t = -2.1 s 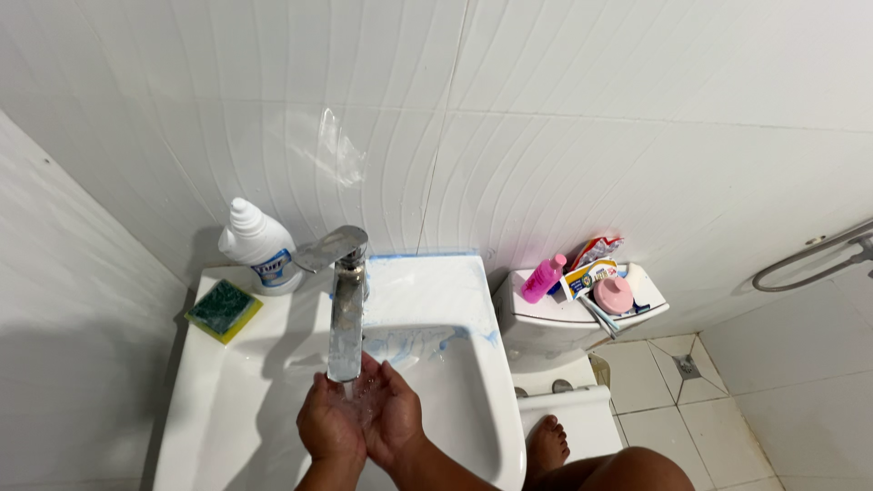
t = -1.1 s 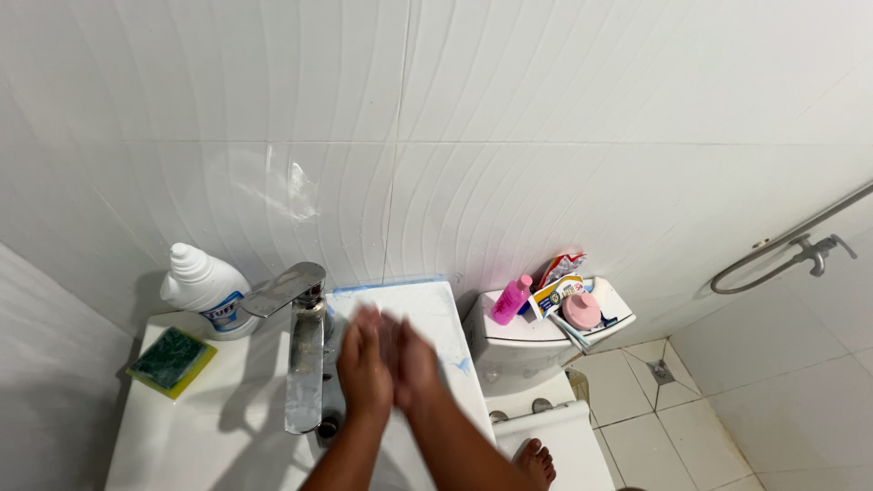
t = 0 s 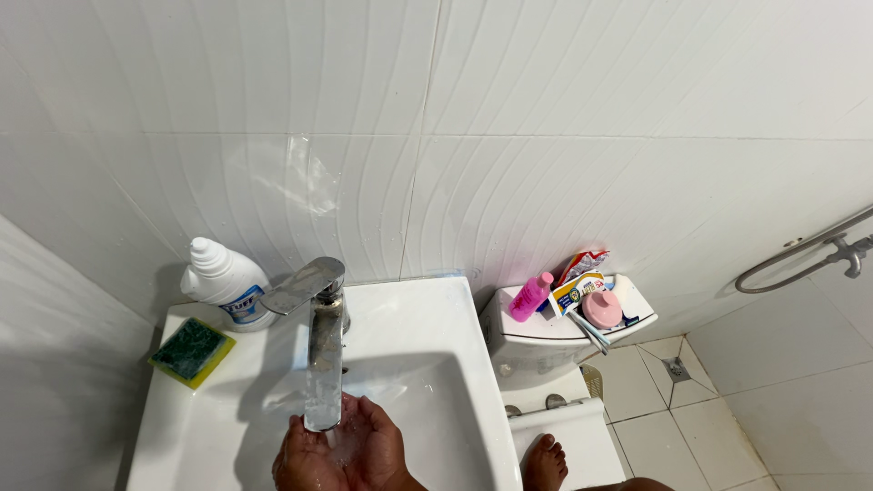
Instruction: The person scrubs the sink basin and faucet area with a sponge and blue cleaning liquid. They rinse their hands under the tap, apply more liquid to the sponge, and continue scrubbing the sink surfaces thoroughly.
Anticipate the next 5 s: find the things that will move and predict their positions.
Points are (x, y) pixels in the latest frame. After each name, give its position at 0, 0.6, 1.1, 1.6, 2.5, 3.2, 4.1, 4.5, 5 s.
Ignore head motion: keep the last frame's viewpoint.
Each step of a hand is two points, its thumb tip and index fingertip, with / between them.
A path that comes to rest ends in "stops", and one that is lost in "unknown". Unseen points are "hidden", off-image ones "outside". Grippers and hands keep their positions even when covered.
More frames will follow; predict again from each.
chrome faucet lever: (303, 284) (303, 284) (303, 284) (303, 284) (303, 284) (303, 284) (303, 284) (303, 284) (283, 297)
left hand: (293, 416)/(328, 400) (383, 330)/(384, 315) (335, 389)/(350, 383) (295, 425)/(315, 402) (295, 413)/(323, 393) (309, 414)/(332, 398) (342, 382)/(351, 386) (306, 381)/(314, 404) (278, 315)/(284, 330)
right hand: (362, 400)/(323, 391) (412, 337)/(392, 330) (381, 373)/(364, 366) (366, 408)/(334, 400) (364, 383)/(339, 381) (361, 402)/(333, 398) (378, 327)/(408, 290) (319, 422)/(310, 433) (336, 384)/(319, 396)

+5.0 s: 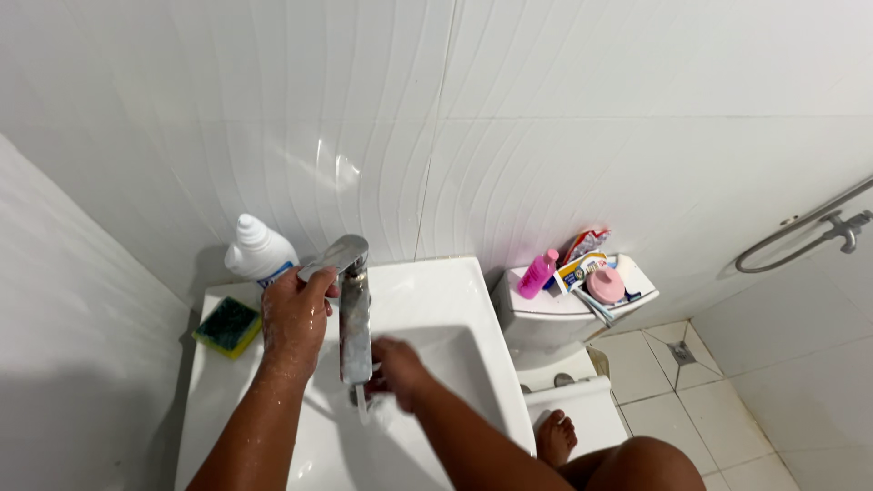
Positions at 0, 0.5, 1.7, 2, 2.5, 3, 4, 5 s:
white cleaner bottle with blue label: (265, 256) (265, 256) (378, 426) (398, 449) (438, 441) (461, 433) (467, 410) (434, 271)
yellow and green sponge: (228, 326) (228, 326) (228, 326) (256, 327) (291, 343) (403, 388) (406, 371) (397, 365)
left hand: (331, 270)/(334, 284) (260, 300)/(232, 299) (380, 437)/(354, 408) (268, 358)/(234, 317) (296, 363)/(274, 332) (374, 374)/(410, 379) (375, 362)/(405, 361) (365, 364)/(382, 361)
right hand: (371, 341)/(356, 353) (421, 337)/(417, 354) (369, 469)/(374, 411) (385, 486)/(393, 426) (427, 472)/(442, 413) (467, 470)/(481, 416) (471, 445)/(484, 393) (449, 311)/(473, 291)

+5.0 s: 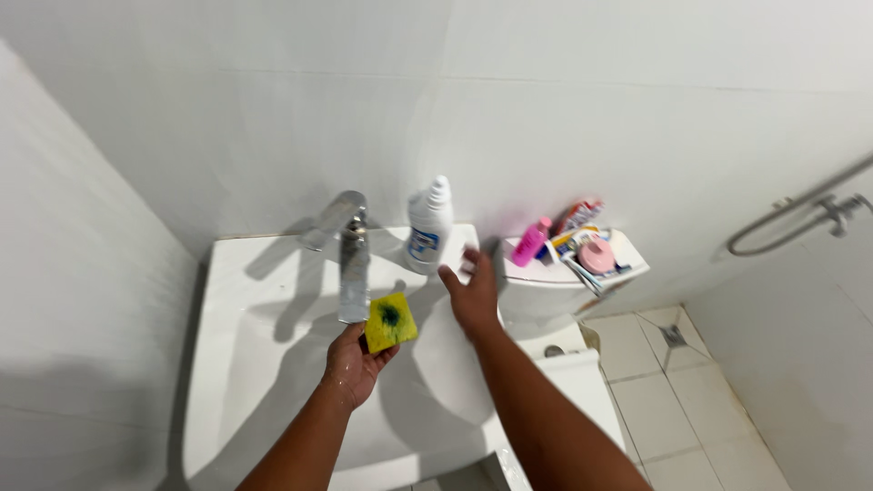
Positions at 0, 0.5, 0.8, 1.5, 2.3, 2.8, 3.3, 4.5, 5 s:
white cleaner bottle with blue label: (428, 228) (428, 228) (428, 228) (428, 228) (403, 205) stops
yellow and green sponge: (390, 322) (484, 355) (517, 359) (498, 343) (482, 307) (470, 253) (463, 232) (480, 280) (463, 266)
left hand: (360, 318)/(376, 316) (450, 342)/(457, 343) (440, 365)/(441, 359) (420, 321)/(418, 299) (422, 245)/(384, 216) (411, 282)/(426, 252) (404, 297)/(423, 266) (407, 300)/(425, 262) (400, 301)/(419, 263)
right hand: (441, 269)/(464, 251) (503, 346)/(485, 344) (508, 377)/(512, 358) (498, 365)/(489, 349) (483, 348)/(480, 322) (455, 301)/(464, 265) (449, 272)/(458, 247) (463, 334)/(477, 296) (456, 335)/(460, 286)

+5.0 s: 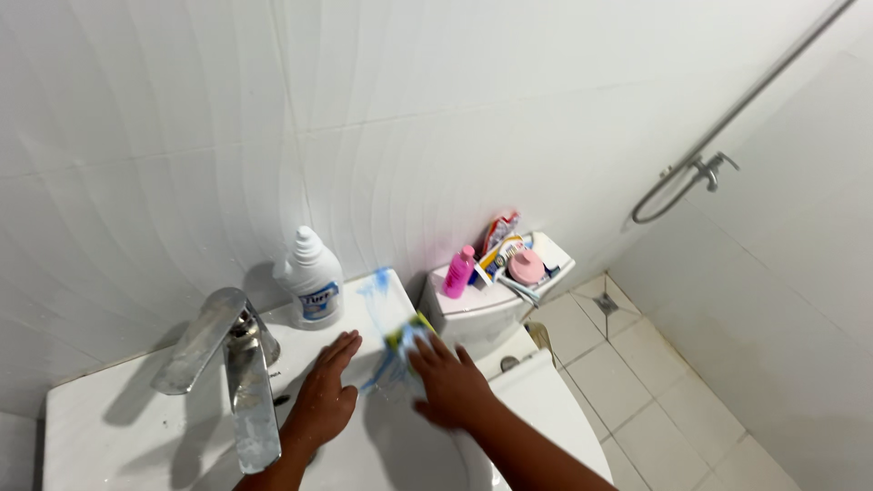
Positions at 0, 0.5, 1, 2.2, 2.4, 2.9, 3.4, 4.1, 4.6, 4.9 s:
yellow and green sponge: (411, 340) (434, 369) (451, 388) (466, 432) (465, 440) (456, 380) (470, 454) (449, 402) (440, 393) (419, 354)
left hand: (345, 388)/(359, 337) (397, 443)/(400, 391) outside/(418, 456) outside/(413, 479) outside/(410, 479) outside/(414, 450) (353, 386)/(362, 342) (345, 381)/(360, 336) (340, 384)/(358, 338) (339, 385)/(358, 335)
right hand: (419, 412)/(411, 351) (427, 433)/(430, 377) (448, 442)/(450, 396) (470, 431)/(475, 415) (479, 462)/(471, 434) (479, 412)/(461, 378) (455, 480)/(455, 437) (436, 456)/(448, 412) (428, 451)/(436, 399) (405, 406)/(416, 358)

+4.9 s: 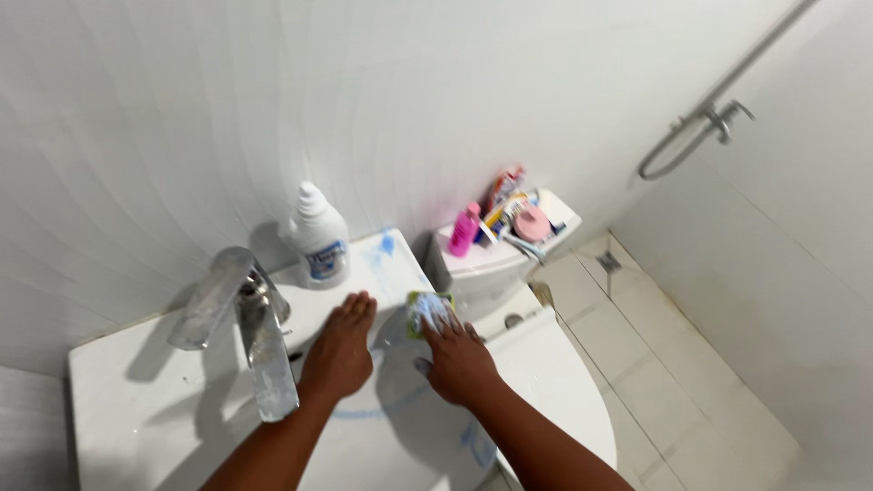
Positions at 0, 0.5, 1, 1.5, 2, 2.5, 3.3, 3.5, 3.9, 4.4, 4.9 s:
yellow and green sponge: (430, 315) (424, 317) (408, 285) (414, 293) (416, 292) (464, 369) (474, 454) (489, 450) outside outside (416, 388)
left hand: (354, 347)/(369, 299) (351, 348)/(372, 306) (348, 345)/(371, 305) (354, 347)/(374, 300) (354, 351)/(375, 307) (411, 422)/(404, 369) outside/(358, 488) outside outside outside outside
right hand: (419, 364)/(427, 319) (427, 362)/(421, 317) (419, 327)/(409, 288) (432, 332)/(418, 300) (431, 334)/(418, 300) (476, 416)/(466, 376) outside/(479, 471) (509, 476)/(499, 459) outside outside (434, 414)/(428, 388)

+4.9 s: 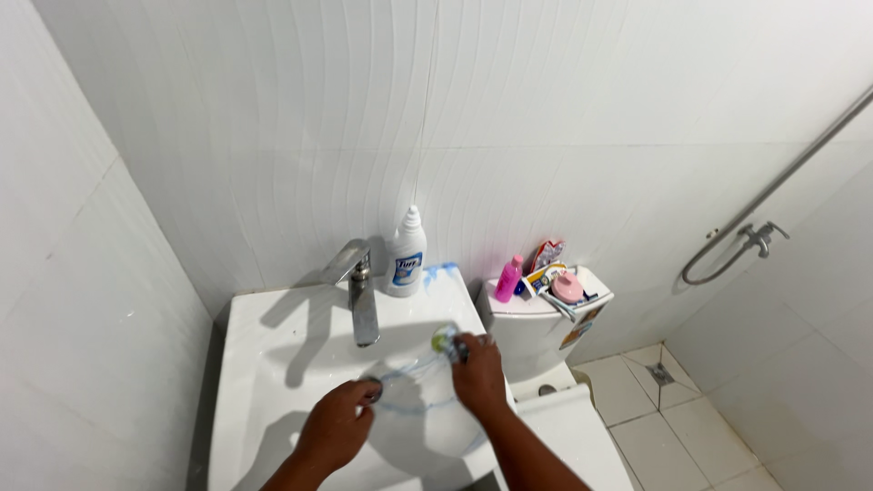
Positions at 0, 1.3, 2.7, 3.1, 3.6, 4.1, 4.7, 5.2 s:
white cleaner bottle with blue label: (406, 254) (440, 274) (466, 352) (492, 361) (441, 352) (368, 367) (328, 343) (336, 398)
yellow and green sponge: (449, 342) hidden (450, 273) stops
left hand: (369, 411)/(376, 389) (461, 275)/(440, 247) (398, 398)/(383, 372) (352, 415)/(340, 393) (316, 457)/(316, 438) (273, 435)/(274, 404) (259, 449)/(248, 420) (231, 482)/(221, 468)
right hand: (460, 358)/(458, 339) (442, 292)/(434, 261) (453, 354)/(453, 323) (469, 353)/(483, 341) (421, 342)/(433, 332) (347, 343)/(359, 336) (307, 316)/(318, 314) (297, 390)/(313, 368)

